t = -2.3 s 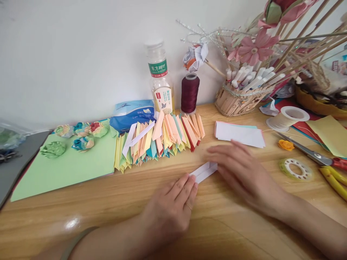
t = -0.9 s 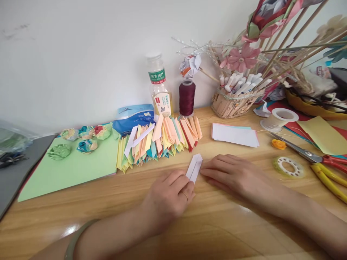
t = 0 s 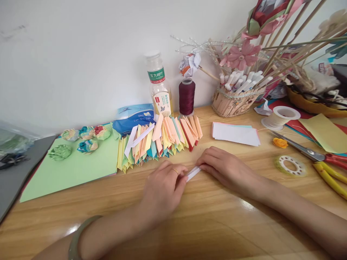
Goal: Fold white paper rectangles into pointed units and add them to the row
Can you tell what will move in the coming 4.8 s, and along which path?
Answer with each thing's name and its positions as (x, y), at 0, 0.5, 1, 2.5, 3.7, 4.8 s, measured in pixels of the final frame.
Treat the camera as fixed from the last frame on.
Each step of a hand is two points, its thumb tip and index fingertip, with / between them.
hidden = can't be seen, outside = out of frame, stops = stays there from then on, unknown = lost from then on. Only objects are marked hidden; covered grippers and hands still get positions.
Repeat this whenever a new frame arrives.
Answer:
white folded paper unit: (192, 173) (192, 174) (192, 176) (142, 125) (137, 138) (137, 138)
white paper rectangle: (236, 134) (236, 134) (236, 134) (236, 134) (233, 130) (200, 181)
left hand: (184, 176)/(188, 175) (180, 176)/(182, 177) (183, 176)/(187, 177) (138, 140)/(141, 135) (173, 165)/(172, 166) (186, 190)/(189, 197)
right hand: (201, 165)/(199, 170) (201, 158)/(203, 163) (198, 167)/(196, 169) (237, 145)/(230, 145) (250, 140)/(241, 141) (220, 173)/(222, 181)

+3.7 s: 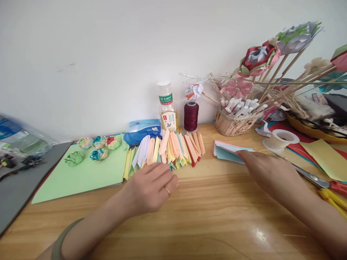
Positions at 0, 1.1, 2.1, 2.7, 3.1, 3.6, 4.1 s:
white paper rectangle: (234, 149) (200, 198) (198, 188) stops
left hand: (175, 179)/(175, 180) (187, 206)/(189, 214) (184, 196)/(184, 203) (179, 188)/(182, 188) (179, 187)/(182, 191) (178, 190)/(182, 185) (176, 188)/(181, 185)
right hand: (250, 160)/(242, 161) (221, 192)/(222, 200) (215, 188)/(215, 195) (214, 181)/(214, 179) stops

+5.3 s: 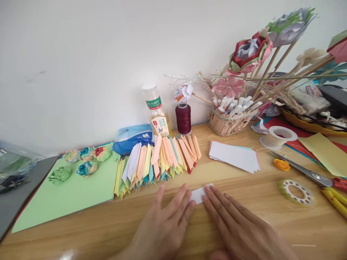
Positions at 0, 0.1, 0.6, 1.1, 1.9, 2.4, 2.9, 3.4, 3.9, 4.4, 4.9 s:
white paper rectangle: (198, 196) (198, 196) (196, 196) (196, 197) (191, 200) (185, 202) (191, 208) (194, 225) (200, 199) (202, 201) (201, 198)
left hand: (187, 219)/(195, 202) (184, 221)/(191, 205) (174, 219)/(182, 211) (176, 220)/(180, 210) (164, 225)/(175, 214) (160, 208)/(168, 208) (177, 206)/(184, 198) (190, 221)/(192, 217) (190, 229)/(193, 219) (189, 241)/(194, 232) (193, 247)/(196, 235)
right hand: (207, 245)/(202, 200) (206, 245)/(205, 200) (212, 245)/(211, 198) outside/(191, 208) (222, 209)/(212, 202) (208, 201)/(208, 201) (207, 211)/(203, 215) (209, 234)/(200, 240) (210, 213)/(212, 219) (209, 221)/(212, 230) (207, 211)/(210, 221)

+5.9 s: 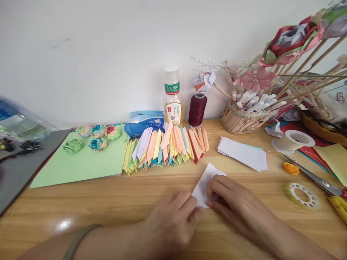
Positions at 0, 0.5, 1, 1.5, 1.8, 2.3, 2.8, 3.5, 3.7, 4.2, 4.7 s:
white paper rectangle: (207, 186) (206, 198) (225, 220) (224, 222) (223, 223) (223, 223) (224, 225) (226, 223) (216, 213) (211, 185) (210, 182)
left hand: (200, 215)/(197, 213) (197, 208)/(198, 204) (196, 207)/(204, 201) (194, 203)/(204, 197) (195, 203)/(204, 197) (194, 204)/(205, 197) (196, 204)/(205, 197) (193, 202)/(204, 198) (193, 201)/(205, 192) (195, 210)/(205, 204) (195, 206)/(205, 200)
right hand: (212, 197)/(212, 204) (212, 214)/(207, 222) (214, 188)/(214, 191) (217, 192)/(213, 198) (216, 196)/(212, 200) (220, 197)/(216, 206) (217, 196)/(208, 195) (241, 209)/(241, 220) (229, 209)/(232, 225) (217, 198)/(214, 204) (216, 192)/(216, 199)

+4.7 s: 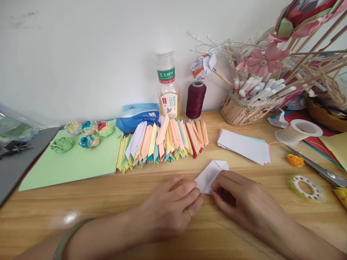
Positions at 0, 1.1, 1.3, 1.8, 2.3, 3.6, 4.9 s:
white paper rectangle: (210, 178) (211, 178) (210, 178) (207, 191) (223, 207) (223, 212) (209, 188)
left hand: (194, 205)/(205, 197) (198, 206)/(205, 194) (197, 206)/(206, 194) (194, 199)/(201, 188) (192, 203)/(203, 195) (192, 202)/(205, 196) (188, 198)/(192, 196)
right hand: (217, 188)/(216, 195) (216, 187)/(217, 194) (216, 186)/(215, 190) (214, 213)/(202, 210) (214, 183)/(212, 183) (220, 193)/(212, 195) (238, 187)/(230, 190)

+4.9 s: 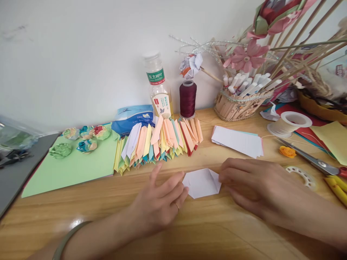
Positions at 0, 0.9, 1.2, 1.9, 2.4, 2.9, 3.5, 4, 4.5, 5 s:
white paper rectangle: (202, 183) (197, 181) (198, 180) (198, 181) (197, 181) (196, 181) (197, 182) (198, 183) stops
left hand: (182, 194)/(187, 192) (185, 185)/(185, 193) (184, 185)/(184, 191) (186, 185)/(187, 191) (182, 186)/(183, 190) (194, 191)/(197, 191) (181, 197)/(186, 195) (176, 181)/(183, 174) (189, 187)/(190, 181) (184, 191)/(186, 194)
right hand: (229, 180)/(222, 183) (215, 182)/(216, 192) (216, 179)/(219, 191) (212, 181)/(217, 189) (212, 179)/(218, 187) (216, 187)/(206, 193) (233, 189)/(213, 193) unknown

